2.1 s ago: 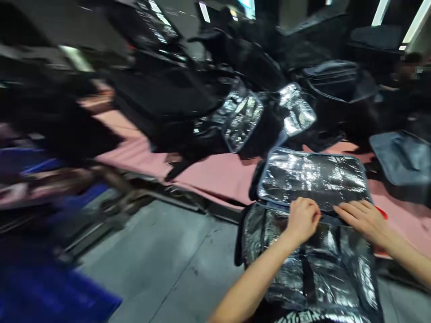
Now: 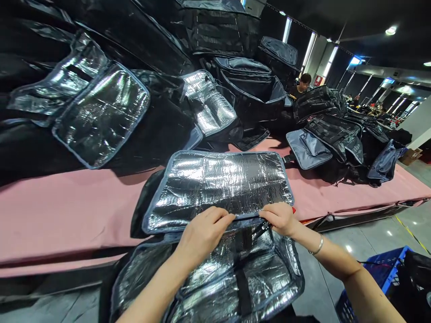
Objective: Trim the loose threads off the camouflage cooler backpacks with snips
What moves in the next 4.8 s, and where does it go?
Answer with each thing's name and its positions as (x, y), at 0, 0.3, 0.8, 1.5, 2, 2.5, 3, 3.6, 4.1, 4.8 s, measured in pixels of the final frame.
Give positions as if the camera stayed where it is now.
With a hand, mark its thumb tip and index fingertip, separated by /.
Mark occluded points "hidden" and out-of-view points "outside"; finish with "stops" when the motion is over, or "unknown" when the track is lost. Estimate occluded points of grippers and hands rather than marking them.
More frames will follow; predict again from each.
camouflage cooler backpack: (212, 238) (212, 237) (209, 242) (212, 239) (212, 240) (213, 242) (214, 232) (223, 219) (230, 210) (223, 223)
red-handled thread snips: (292, 211) (281, 222) (266, 240) (271, 243) (274, 244) (264, 245) (266, 243) (291, 225) (307, 213) (297, 213)
left hand: (228, 221)/(233, 220) (234, 232)/(242, 230) (239, 243)/(245, 240) stops
right hand: (268, 215)/(259, 217) (275, 226)/(272, 216) (263, 247)/(265, 240) (268, 246)/(271, 240) (270, 247)/(270, 242) (261, 247)/(261, 243) (263, 245)/(262, 240) unknown

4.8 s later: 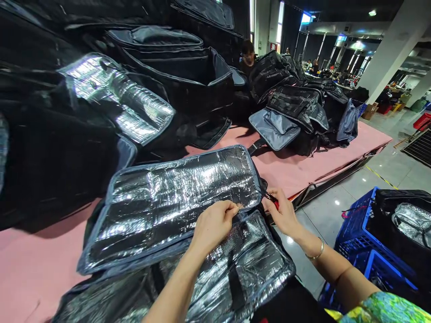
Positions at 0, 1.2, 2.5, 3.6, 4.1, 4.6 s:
camouflage cooler backpack: (185, 242) (187, 244) (188, 235) (189, 234) (191, 234) (189, 229)
red-handled thread snips: (271, 199) hidden (262, 188) (260, 202) (275, 195) (270, 196)
left hand: (235, 208)/(237, 213) (237, 208)/(238, 214) (244, 203)/(243, 207) (245, 203)/(244, 208) (250, 213)/(258, 210) (246, 216)/(257, 211)
right hand: (266, 202)/(265, 197) (259, 213)/(256, 208) (256, 193)/(257, 186) (266, 201)/(263, 202) (263, 198)/(266, 201) (260, 200)/(265, 202)

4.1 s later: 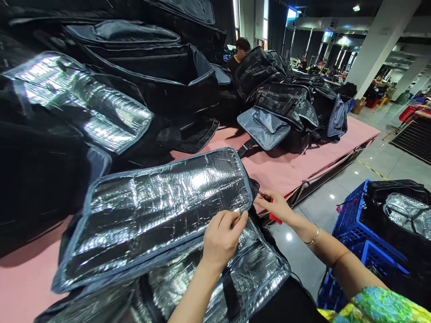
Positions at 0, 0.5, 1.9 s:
camouflage cooler backpack: (174, 249) (172, 245) (194, 255)
left hand: (239, 220)/(248, 216) (236, 223)/(247, 217) outside
right hand: (253, 202)/(257, 205) (249, 204)/(256, 206) (261, 208)/(262, 204)

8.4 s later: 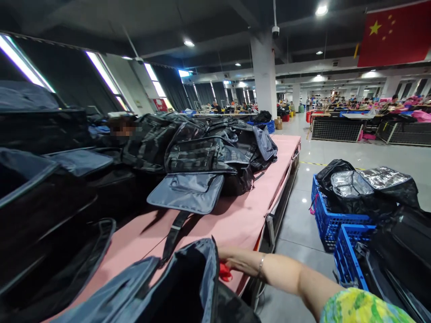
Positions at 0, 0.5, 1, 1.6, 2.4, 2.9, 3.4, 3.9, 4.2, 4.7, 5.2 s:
camouflage cooler backpack: (172, 292) outside outside hidden hidden hidden hidden hidden hidden hidden hidden
red-handled thread snips: (224, 271) (284, 309) (240, 230) (153, 252) (154, 229) (110, 305) hidden hidden hidden hidden hidden
right hand: (206, 260)/(212, 260) (270, 312)/(284, 316) (219, 257)/(209, 249) (133, 294)/(156, 285) (137, 254)/(159, 247) (109, 320)/outside unknown

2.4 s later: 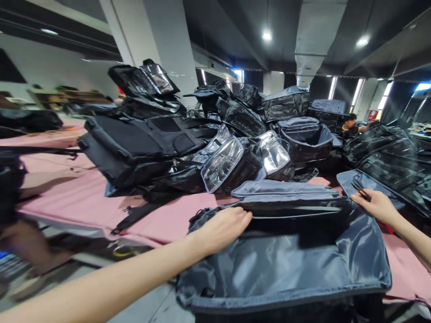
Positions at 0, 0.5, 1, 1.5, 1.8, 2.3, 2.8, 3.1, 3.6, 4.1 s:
camouflage cooler backpack: (286, 256) (282, 260) (278, 278) (271, 277) (270, 276) (269, 279) (268, 279) (267, 270) (274, 255) (280, 251)
red-handled thread snips: (362, 192) (349, 206) (250, 231) (251, 242) (246, 241) (245, 241) (245, 240) (272, 214) (317, 210) (313, 203)
left hand: (247, 223)/(252, 226) (214, 212)/(221, 211) (202, 240)/(213, 239) (209, 247)/(209, 253) (212, 247)/(209, 258) (212, 250)/(210, 261) (213, 250)/(211, 260) (223, 240)/(227, 232) (277, 207)/(274, 213) (287, 210)/(280, 215)
right hand: (351, 196)/(353, 201) (346, 210)/(333, 206) (245, 239)/(248, 231) (241, 248)/(247, 245) (239, 249)/(246, 243) (235, 249)/(243, 242) (237, 247)/(243, 241) (256, 215)/(264, 215) (313, 212)/(312, 210) (306, 210)/(309, 210)

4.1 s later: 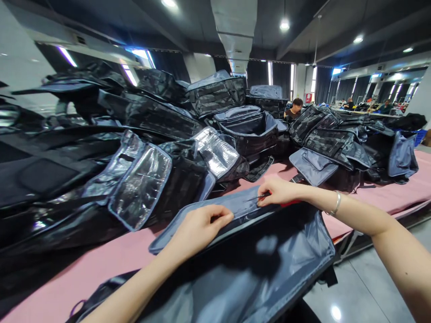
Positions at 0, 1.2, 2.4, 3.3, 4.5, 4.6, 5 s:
red-handled thread snips: (264, 196) hidden (254, 207) (249, 212) (260, 209) (259, 209) (291, 211)
left hand: (234, 216)/(230, 225) (234, 217)/(228, 228) (242, 214)/(236, 225) (241, 217)/(236, 227) (250, 219)/(250, 222) (250, 218)/(250, 222) (226, 232)/(229, 222)
right hand: (258, 207)/(262, 205) (254, 204)/(251, 207) (261, 202)/(260, 202) (253, 210)/(250, 210) (264, 206)/(263, 203) (263, 207)/(263, 204) (281, 217)/(278, 210)

